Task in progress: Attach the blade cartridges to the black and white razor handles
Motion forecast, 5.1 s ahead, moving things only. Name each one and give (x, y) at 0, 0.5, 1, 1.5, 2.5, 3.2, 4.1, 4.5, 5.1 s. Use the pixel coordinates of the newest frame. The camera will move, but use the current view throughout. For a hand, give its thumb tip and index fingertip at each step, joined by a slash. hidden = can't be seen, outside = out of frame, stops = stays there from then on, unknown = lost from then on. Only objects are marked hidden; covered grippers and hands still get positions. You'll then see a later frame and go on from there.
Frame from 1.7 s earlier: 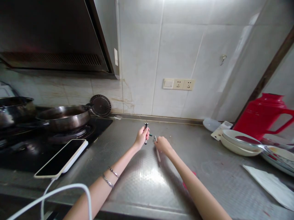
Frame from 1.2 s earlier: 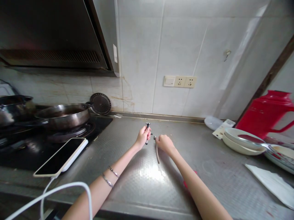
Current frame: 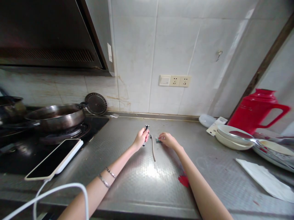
black razor handle: (145, 136) (145, 136) (145, 135) (146, 136) (145, 134) (153, 138) (152, 140) (152, 141) (148, 137)
green razor blade cartridge: (158, 139) (158, 140) (157, 130) (153, 132) (153, 131) (153, 128) (153, 129) (153, 130) (150, 126)
left hand: (149, 130)/(148, 133) (149, 130)/(149, 133) (149, 130)/(149, 130) (151, 131)/(149, 135) (148, 130)/(149, 131) (158, 139)/(154, 138) (157, 138)/(153, 138) (158, 139)/(154, 139) (151, 132)/(152, 132)
right hand: (160, 139)/(158, 140) (160, 139)/(159, 140) (159, 131)/(157, 131) (156, 134)/(153, 134) (158, 132)/(156, 131) (158, 130)/(156, 128) (157, 130)/(155, 130) (158, 131)/(156, 131) (159, 130)/(157, 126)

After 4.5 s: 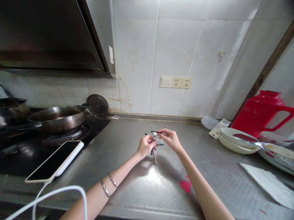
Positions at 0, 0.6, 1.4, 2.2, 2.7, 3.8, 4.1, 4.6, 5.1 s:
black razor handle: (153, 143) (149, 139) (143, 137) (143, 139) (146, 145) stops
green razor blade cartridge: (154, 132) (151, 128) (146, 126) (143, 129) (145, 138) stops
dark green razor blade cartridge: (146, 134) (146, 134) (146, 134) (146, 134) (146, 134) (146, 134) (148, 133) (150, 130) (155, 134)
left hand: (159, 141)/(155, 141) (152, 134)/(153, 134) (146, 131)/(148, 131) (145, 134)/(147, 135) (139, 133)/(141, 134) (144, 133)/(146, 133) (146, 134)/(147, 134) (148, 132)/(149, 133) (153, 135)/(154, 136)
right hand: (159, 134)/(157, 133) (160, 132)/(159, 128) (154, 137)/(155, 138) (145, 143)/(149, 149) (146, 147)/(150, 152) (164, 129)/(164, 135) (165, 130)/(165, 136) (161, 131)/(160, 132) (159, 136)/(158, 136)

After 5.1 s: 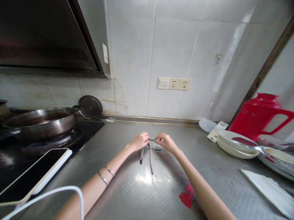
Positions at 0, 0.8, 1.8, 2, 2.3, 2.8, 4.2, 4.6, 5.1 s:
black razor handle: (142, 154) (142, 154) (142, 154) (142, 154) (142, 154) (142, 154) (165, 150) (192, 157) (195, 159)
green razor blade cartridge: (141, 144) (141, 144) (141, 144) (141, 144) (141, 144) (141, 144) (161, 138) (185, 145) (187, 146)
dark green razor blade cartridge: (152, 140) (158, 147) stops
left hand: (149, 141)/(151, 141) (147, 134)/(147, 132) (147, 135)/(148, 136) (147, 135)/(148, 137) (147, 136)/(148, 137) (147, 135)/(147, 137) (168, 158)/(163, 160) (158, 161)/(152, 160) (152, 159)/(149, 161)
right hand: (156, 141)/(155, 141) (164, 146)/(162, 147) (159, 146)/(158, 147) (158, 147)/(157, 147) (158, 147)/(157, 148) (159, 145)/(158, 146) (164, 148)/(167, 155) (189, 154)/(194, 161) (192, 152)/(194, 154)

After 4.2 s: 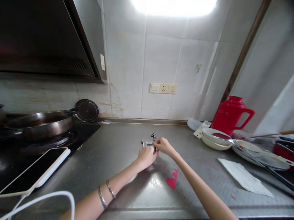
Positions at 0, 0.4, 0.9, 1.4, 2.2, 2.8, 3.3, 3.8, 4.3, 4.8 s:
black razor handle: (154, 144) (177, 149) (179, 151) stops
white razor handle: (143, 144) (145, 147) (146, 151) (161, 144) (191, 152) (189, 152) (188, 154) stops
green razor blade cartridge: (153, 135) (173, 141) (175, 142) stops
dark green razor blade cartridge: (149, 144) (149, 144) (149, 144) (150, 144) (150, 143) (150, 143) (161, 147) (182, 144) (191, 150) (191, 151)
clear plastic cartridge case: (149, 144) (149, 144) (149, 144) (149, 144) (150, 144) (150, 143) (161, 147) (182, 144) (191, 150) (191, 151)
left hand: (158, 150)/(153, 153) (149, 155)/(144, 155) (144, 154)/(142, 155) (157, 149)/(155, 152) (151, 147)/(149, 138) (149, 146)/(149, 138) (160, 152)/(160, 138) (153, 145)/(152, 137) (147, 144)/(146, 138) (138, 141)/(138, 139)
right hand: (155, 143)/(157, 149) (176, 148)/(180, 154) (178, 146)/(180, 148) (161, 139)/(164, 148) (185, 148)/(188, 153) (184, 145)/(187, 149) (166, 155)/(161, 143) (186, 150)/(181, 141) (198, 156)/(189, 146) (182, 139)/(185, 140)

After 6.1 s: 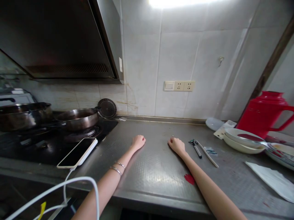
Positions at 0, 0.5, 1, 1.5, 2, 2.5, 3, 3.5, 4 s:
black razor handle: (197, 150) (197, 150) (197, 150) (197, 149) (192, 143) (164, 134) (151, 137) (147, 139) (147, 139)
green razor blade cartridge: (192, 141) (192, 141) (192, 141) (191, 141) (185, 135) (158, 126) (149, 130) (147, 132) (147, 132)
left hand: (144, 139)/(144, 141) (144, 139)/(144, 142) (144, 139)/(143, 142) (144, 139)/(143, 142) (143, 137)/(143, 142) (165, 132)/(162, 138) (153, 138)/(151, 141) (148, 139)/(146, 139) (148, 139)/(146, 139)
right hand: (170, 141)/(171, 144) (171, 140)/(172, 144) (196, 146)/(198, 148) (200, 153)/(199, 156) (193, 145)/(196, 149) (166, 138)/(168, 139) (161, 141)/(166, 142) (194, 143)/(198, 146) (207, 152)/(212, 156)

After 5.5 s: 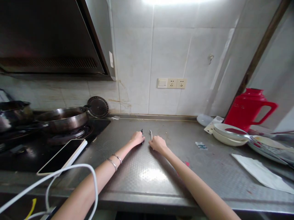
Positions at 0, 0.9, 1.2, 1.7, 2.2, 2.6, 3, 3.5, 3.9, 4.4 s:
dark green razor blade cartridge: (202, 145) (202, 145) (202, 145) (201, 144) (170, 137) (153, 138) stops
clear plastic cartridge case: (201, 145) (201, 145) (201, 145) (201, 143) (170, 136) (154, 138) stops
left hand: (144, 138)/(142, 138) (139, 130)/(137, 135) (140, 129)/(138, 133) (149, 130)/(147, 135) (160, 141)/(159, 133) (150, 140)/(149, 133) (138, 134)/(138, 134) (131, 132)/(130, 137) stops
right hand: (152, 141)/(153, 142) (183, 140)/(175, 131) (206, 148)/(195, 139) (207, 148)/(199, 139) (174, 140)/(168, 129) (158, 141)/(152, 129) (157, 140)/(152, 129) (170, 133)/(173, 138) (173, 136)/(174, 140) (173, 136)/(175, 141)

